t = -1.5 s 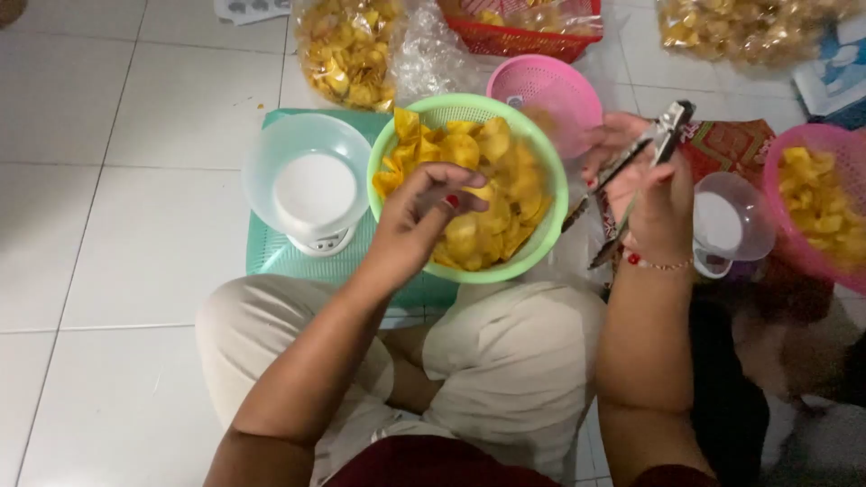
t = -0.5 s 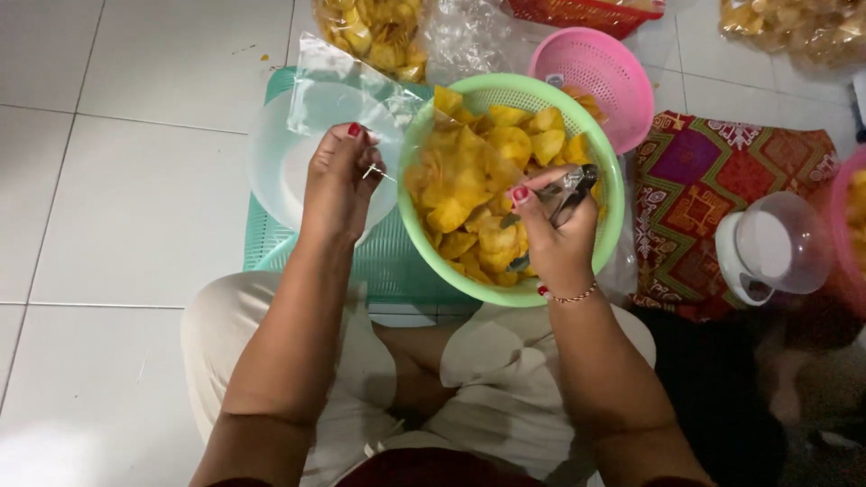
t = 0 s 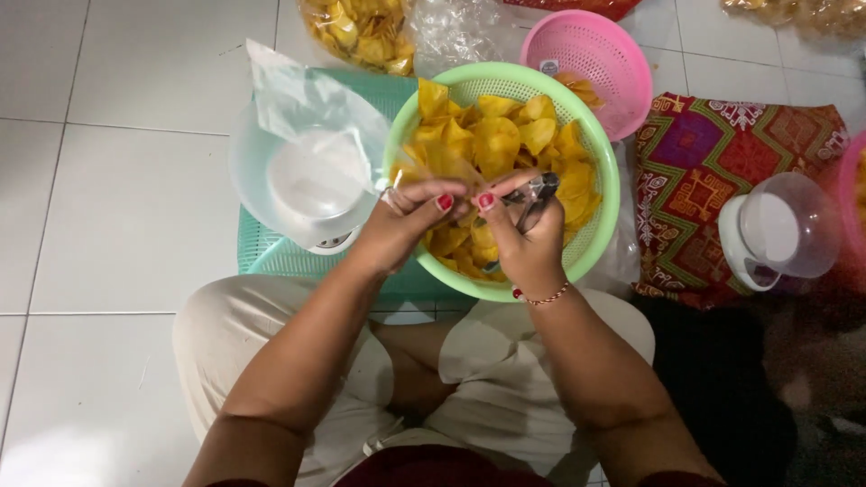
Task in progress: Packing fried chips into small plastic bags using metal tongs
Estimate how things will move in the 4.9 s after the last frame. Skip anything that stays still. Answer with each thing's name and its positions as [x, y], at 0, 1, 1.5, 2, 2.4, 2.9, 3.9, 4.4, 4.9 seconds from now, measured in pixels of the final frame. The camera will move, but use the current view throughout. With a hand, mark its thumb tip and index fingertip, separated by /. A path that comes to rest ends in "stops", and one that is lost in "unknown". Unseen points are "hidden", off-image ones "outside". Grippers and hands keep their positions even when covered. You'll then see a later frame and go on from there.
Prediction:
metal tongs: [530, 203] [477, 229] [467, 225] [474, 212] [470, 217] [486, 204] [508, 193] [437, 261] [454, 234]
small clear plastic bag: [345, 133] [382, 127] [397, 111] [405, 132] [438, 149] [447, 148] [460, 178] [405, 218] [350, 156]
left hand: [447, 199]/[462, 189] [440, 197]/[423, 226] [411, 177]/[424, 229] [415, 180]/[410, 244] [426, 192]/[425, 245] [472, 263]/[445, 232] [482, 258]/[463, 259] [418, 191]/[424, 140] [362, 197]/[337, 124]
right hand: [487, 198]/[494, 198] [442, 224]/[465, 199] [454, 214]/[453, 199] [466, 208]/[461, 183] [445, 200]/[461, 174] [457, 200]/[472, 167] [489, 183]/[495, 154] [421, 240]/[413, 225] [433, 235]/[431, 209]

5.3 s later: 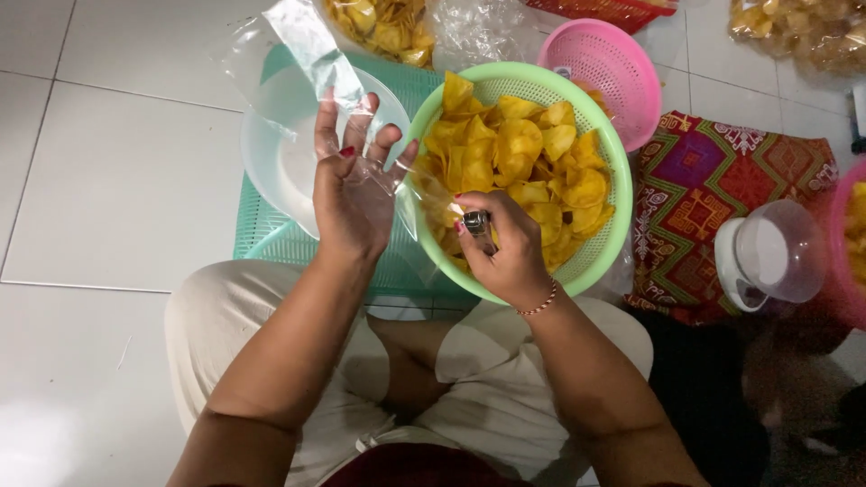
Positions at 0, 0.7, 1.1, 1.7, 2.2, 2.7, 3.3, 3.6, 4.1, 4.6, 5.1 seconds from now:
metal tongs: [479, 227] [468, 232] [464, 235] [468, 232] [470, 222] [483, 211] [596, 204] [553, 191] [540, 176] [601, 164] [595, 162]
small clear plastic bag: [349, 129] [377, 165] [377, 168] [408, 164] [422, 182] [408, 170] [362, 154] [348, 149] [336, 143] [368, 158] [438, 131]
left hand: [351, 157]/[333, 97] [400, 165]/[398, 120] [398, 165]/[394, 125] [421, 180]/[416, 134] [438, 190]/[429, 139] [424, 193]/[416, 143] [366, 163]/[367, 117] [351, 153]/[355, 118] [335, 144]/[338, 105] [367, 154]/[374, 123] [399, 57]/[433, 69]
right hand: [459, 226]/[460, 201] [457, 216]/[455, 198] [457, 214]/[452, 204] [468, 213]/[461, 202] [474, 210]/[464, 189] [486, 193]/[475, 179] [634, 179]/[661, 143] [570, 170]/[580, 142] [512, 186]/[559, 147] [572, 172]/[623, 143] [573, 172]/[611, 138]

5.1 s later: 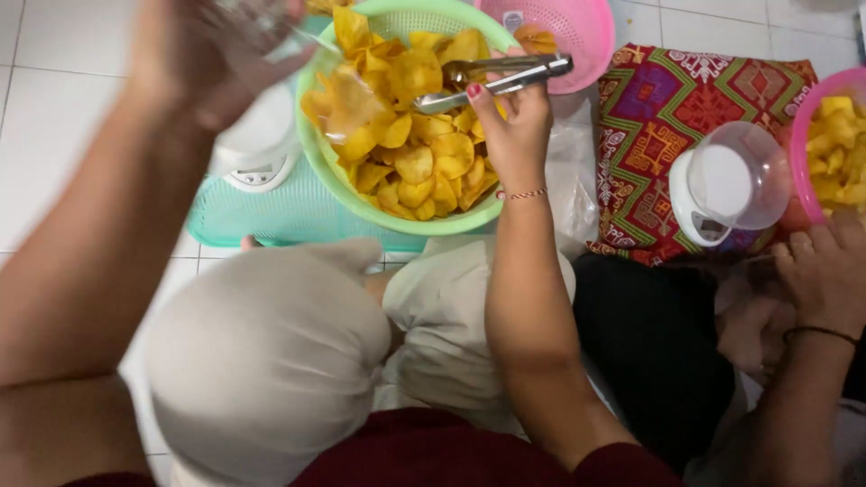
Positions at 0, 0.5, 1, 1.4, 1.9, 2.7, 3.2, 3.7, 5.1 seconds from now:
metal tongs: [494, 80] [530, 66] [517, 88] [547, 89] [494, 103] [540, 90] [541, 88] [540, 86] [493, 76]
small clear plastic bag: [277, 47] [356, 90] [333, 106] [336, 115] [345, 117] [343, 118] [344, 118] [342, 117] [194, 62]
left hand: outside [308, 45]/[336, 32] [301, 65]/[327, 53] [301, 69]/[314, 77] [300, 69]/[313, 81] [300, 77]/[331, 67] [305, 76]/[316, 77] [301, 74]/[308, 81] [144, 38]/[160, 35]
right hand: [472, 94]/[505, 51] [516, 65]/[539, 46] [493, 90]/[519, 69] [526, 87]/[556, 71] [461, 111]/[485, 72] [546, 105]/[560, 72] [546, 100]/[560, 72] [545, 97]/[558, 69] [465, 77]/[497, 44]

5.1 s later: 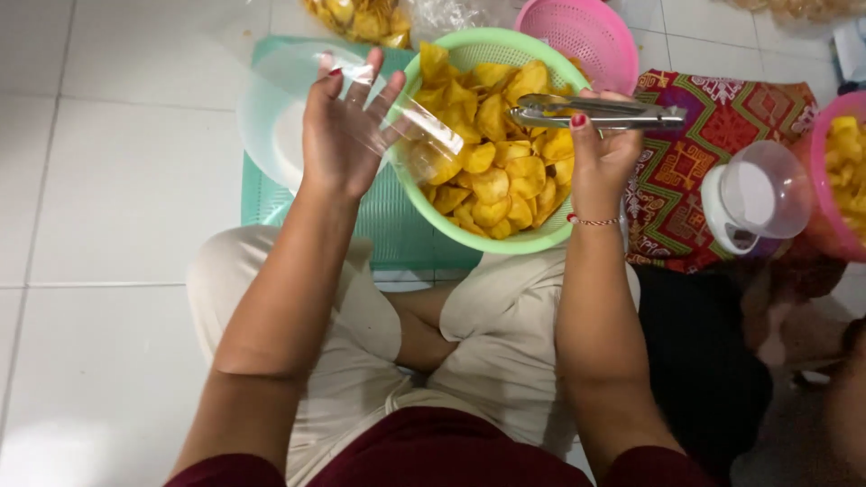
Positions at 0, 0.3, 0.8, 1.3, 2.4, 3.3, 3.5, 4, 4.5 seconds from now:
metal tongs: [598, 115] [556, 144] [472, 180] [476, 162] [478, 181] [567, 135] [561, 141] [513, 184] [600, 131]
small clear plastic bag: [363, 101] [363, 103] [380, 122] [425, 142] [416, 137] [366, 126] [369, 127] [401, 147] [353, 118]
left hand: [334, 83]/[340, 81] [317, 83]/[336, 64] [350, 100]/[352, 90] [434, 158]/[447, 128] [410, 134]/[393, 109] [336, 93]/[342, 84] [337, 94]/[343, 84] [389, 124]/[388, 108] [326, 98]/[335, 92]
right hand: [573, 116]/[603, 90] [528, 154]/[557, 114] [449, 211]/[483, 170] [448, 187]/[489, 163] [456, 195]/[480, 173] [542, 144]/[578, 118] [538, 157]/[572, 125] [489, 193]/[511, 172] [589, 137]/[620, 115]

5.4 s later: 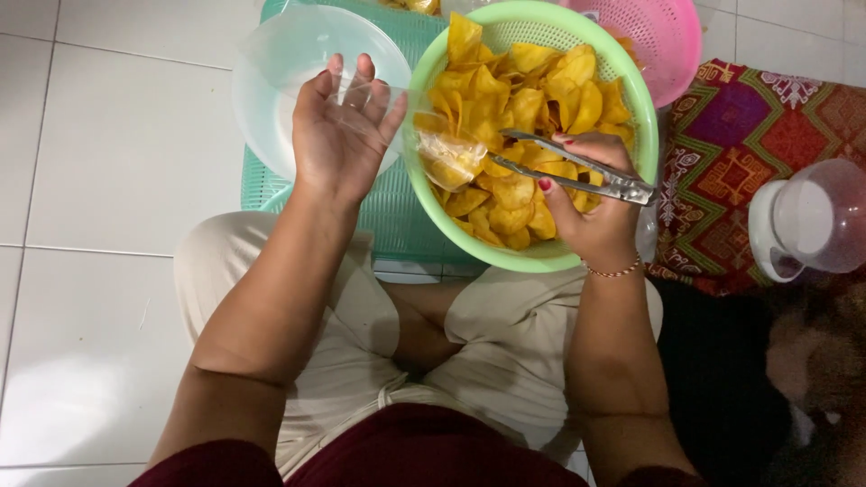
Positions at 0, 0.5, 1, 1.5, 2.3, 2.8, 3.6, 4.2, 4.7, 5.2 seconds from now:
metal tongs: [575, 168] [628, 146] [531, 177] [658, 145] [589, 153] [605, 146] [663, 148] [590, 160] [583, 166] [568, 173]
left hand: [328, 74]/[334, 70] [330, 77]/[338, 70] [329, 78]/[337, 67] [332, 79]/[340, 67] [332, 74]/[341, 60] [332, 75]/[341, 63] [305, 66]/[322, 58] stops
right hand: [545, 179]/[570, 145] [595, 145]/[637, 120] [487, 187]/[531, 155] [630, 138]/[668, 124] [567, 158]/[584, 137] [581, 150]/[600, 128] [669, 151]/[673, 127] [574, 174]/[581, 143] [570, 184]/[572, 148] [553, 195]/[556, 168]

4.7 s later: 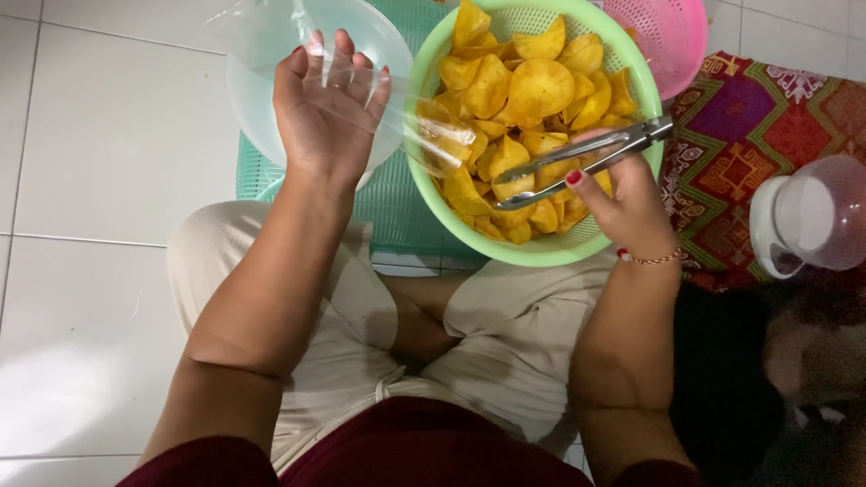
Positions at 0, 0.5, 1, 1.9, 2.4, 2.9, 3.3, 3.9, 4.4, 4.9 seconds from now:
metal tongs: [585, 160] [569, 167] [646, 151] [561, 163] [560, 168] [535, 163] [581, 169] [545, 202] [648, 157] [549, 195]
small clear plastic bag: [345, 89] [348, 91] [353, 88] [396, 104] [399, 103] [398, 98] [366, 85] [380, 114] [362, 123] [362, 124]
curved yellow fried chip: hidden hidden [513, 170] [424, 147] [405, 120] [393, 112] [349, 88] [358, 95] [343, 97] [341, 95]
left hand: [303, 53]/[318, 46] [304, 57]/[320, 48] [304, 62]/[325, 51] [393, 106]/[391, 51] [402, 110]/[400, 52] [399, 110]/[431, 66] [371, 87]/[374, 45] [331, 74]/[338, 61] [277, 50]/[339, 54] [284, 51]/[348, 44]
right hand: [571, 177]/[574, 141] [554, 189]/[557, 162] [657, 150]/[645, 132] [557, 165]/[568, 145] [545, 174]/[568, 153] [524, 183]/[559, 156] [562, 192]/[593, 159] [518, 211]/[562, 195] [630, 185]/[690, 139] [523, 213]/[531, 185]

